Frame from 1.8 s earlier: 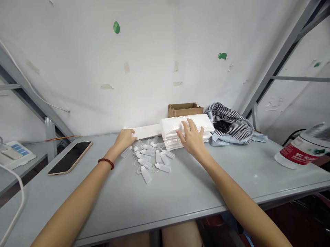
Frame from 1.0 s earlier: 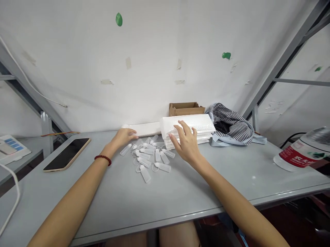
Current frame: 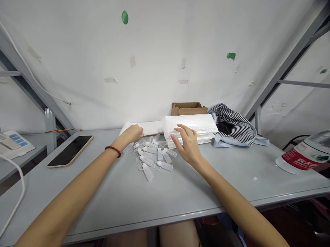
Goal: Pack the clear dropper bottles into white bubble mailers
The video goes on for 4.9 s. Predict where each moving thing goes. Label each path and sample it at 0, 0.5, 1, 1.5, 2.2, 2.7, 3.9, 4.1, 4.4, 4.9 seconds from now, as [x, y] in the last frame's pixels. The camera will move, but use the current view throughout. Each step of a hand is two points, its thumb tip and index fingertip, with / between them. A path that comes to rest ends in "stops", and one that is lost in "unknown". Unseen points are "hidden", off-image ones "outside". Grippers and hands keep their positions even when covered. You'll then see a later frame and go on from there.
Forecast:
white bubble mailer: [146, 128] [147, 128] [143, 127] [145, 125] [143, 123] [146, 124] [171, 137] [179, 146] [177, 148] [193, 146]
white bubble mailer: [190, 123] [190, 123] [192, 133] [194, 148] [206, 151] [202, 153] [200, 157] stops
left hand: [142, 134]/[140, 135] [143, 134]/[145, 134] [134, 127]/[137, 128] [131, 134]/[139, 127] [129, 135]/[135, 129] [130, 135]/[136, 129] [148, 142]/[150, 140] [155, 150]/[153, 149] [157, 145]/[154, 151] [169, 159]/[169, 159]
right hand: [173, 135]/[173, 130] [173, 135]/[173, 131] [174, 135]/[174, 129] [172, 137]/[175, 124] [193, 156]/[180, 146] [194, 162]/[176, 150] [180, 143]/[169, 134] [169, 154]/[162, 135] [169, 152]/[168, 131] [182, 142]/[180, 129]

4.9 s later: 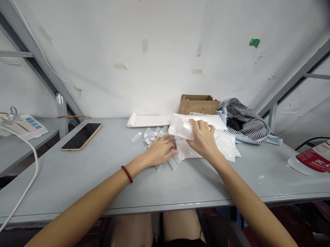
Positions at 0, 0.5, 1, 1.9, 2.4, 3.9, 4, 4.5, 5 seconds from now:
white bubble mailer: [202, 139] [203, 139] [204, 140] [196, 145] [199, 141] [194, 147] [194, 144] [200, 142] [194, 144]
clear dropper bottle: hidden [161, 146] [161, 132] hidden hidden hidden hidden hidden hidden
clear dropper bottle: [172, 163] [172, 163] [172, 163] [172, 163] [172, 163] [172, 163] [172, 163] [176, 170] [166, 137]
left hand: [177, 150]/[176, 150] [170, 147]/[166, 151] [159, 137]/[158, 134] [163, 134]/[167, 132] [172, 157]/[177, 156] [164, 140]/[169, 145] [163, 136]/[168, 137] [174, 173]/[170, 171] [164, 138]/[165, 137]
right hand: [191, 135]/[190, 121] [191, 137]/[187, 124] [193, 138]/[188, 124] [181, 143]/[179, 127] [186, 139]/[187, 124] [176, 146]/[173, 133] [179, 143]/[178, 129] [187, 138]/[187, 126] [180, 144]/[177, 131]

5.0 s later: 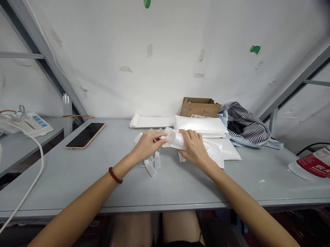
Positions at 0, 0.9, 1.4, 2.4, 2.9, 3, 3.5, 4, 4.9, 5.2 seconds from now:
white bubble mailer: [196, 146] [195, 148] [194, 145] [199, 145] [210, 146] [211, 147] [213, 143] [218, 144] stops
white bubble mailer: [152, 121] [152, 121] [152, 121] [152, 121] [152, 121] [152, 121] [152, 121] [157, 120] [149, 109] [158, 112]
clear dropper bottle: [157, 160] [169, 143] hidden hidden hidden hidden hidden hidden hidden hidden
left hand: [167, 140]/[168, 138] [168, 145]/[170, 148] [163, 138]/[160, 146] [175, 152]/[181, 140] [179, 151]/[181, 160] [185, 153]/[184, 162] [195, 148]/[194, 152] [150, 124]/[150, 125] [135, 115]/[131, 119] [135, 115]/[130, 118]
right hand: [182, 146]/[179, 133] [182, 152]/[175, 138] [177, 149]/[176, 128] [181, 143]/[175, 144] [188, 139]/[182, 138] [188, 138]/[182, 136] [190, 137]/[189, 138] [188, 137]/[186, 138] [186, 135]/[184, 138] [184, 137]/[182, 130]

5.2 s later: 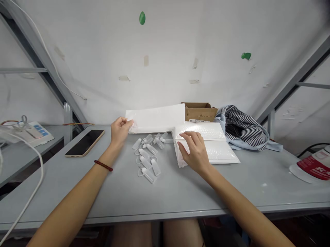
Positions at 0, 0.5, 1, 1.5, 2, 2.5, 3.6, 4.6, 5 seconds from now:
white bubble mailer: [156, 119] [179, 134] [191, 150] [195, 150] [195, 150] [190, 157] [189, 152] [191, 155] [192, 150]
clear dropper bottle: [155, 167] [155, 167] [155, 167] [155, 167] [162, 158] hidden hidden hidden hidden
clear dropper bottle: [149, 175] [149, 175] [149, 175] [149, 175] [149, 175] [149, 175] [151, 145] hidden hidden
left hand: [133, 122]/[128, 125] [154, 134]/[151, 139] [174, 154]/[171, 153] [156, 151]/[157, 152] [156, 161]/[159, 161] [162, 153]/[163, 162] [152, 152]/[152, 153] [166, 155]/[169, 161] [150, 154]/[155, 150]
right hand: [181, 142]/[179, 136] [172, 158]/[164, 151] [177, 154]/[177, 131] [185, 148]/[178, 139] [184, 148]/[179, 137] [177, 158]/[170, 144] [178, 152]/[174, 138] [176, 155]/[171, 141] [180, 150]/[178, 135]

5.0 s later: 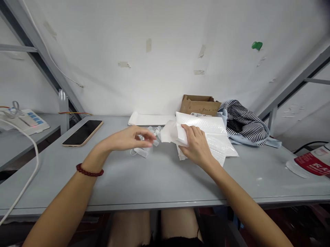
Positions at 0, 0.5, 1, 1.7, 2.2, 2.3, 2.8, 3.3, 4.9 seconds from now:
white bubble mailer: [195, 142] [193, 146] [193, 149] [191, 146] [181, 146] [182, 146] [185, 146] [191, 148] [214, 134]
clear dropper bottle: [141, 152] [149, 138] hidden hidden hidden hidden hidden hidden hidden
left hand: [151, 145]/[157, 141] [152, 142]/[155, 138] [166, 142]/[171, 135] [163, 134]/[159, 130] [159, 139]/[155, 146] [158, 139]/[154, 145] [159, 137]/[153, 147] [163, 142]/[169, 145] [176, 123]/[171, 130]
right hand: [181, 142]/[180, 127] [179, 145]/[177, 131] [175, 148]/[172, 134] [175, 148]/[174, 131] [173, 152]/[168, 131] [175, 151]/[167, 133] [175, 148]/[163, 135] [174, 147]/[168, 140] [175, 147]/[171, 146]

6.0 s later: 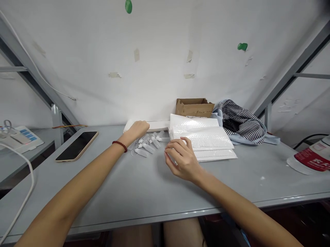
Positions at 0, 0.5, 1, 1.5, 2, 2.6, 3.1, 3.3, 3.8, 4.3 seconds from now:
white bubble mailer: [148, 126] [154, 111] [178, 131] [183, 138] [180, 146] [182, 148] [181, 151] [181, 151] [182, 150] [188, 156]
clear dropper bottle: [132, 144] [132, 144] [132, 144] [132, 144] [132, 144] [129, 143] [148, 136] hidden hidden hidden
clear dropper bottle: [142, 152] [142, 152] [142, 152] [142, 152] [142, 152] [142, 152] [142, 152] [142, 152] [144, 152] [150, 140]
left hand: [143, 129]/[144, 132] [139, 129]/[141, 129] [150, 136]/[150, 133] [160, 152]/[161, 144] [159, 150]/[156, 150] [135, 139]/[132, 136] [149, 132]/[147, 129] [144, 126]/[148, 132] [142, 155]/[142, 155] [144, 138]/[146, 136]
right hand: [167, 153]/[166, 156] [169, 153]/[162, 148] [186, 138]/[177, 134] [179, 150]/[164, 135] [180, 150]/[168, 133] [177, 149]/[170, 136] [175, 151]/[173, 134] [173, 152]/[174, 133] [174, 151]/[175, 133] [172, 153]/[172, 136]

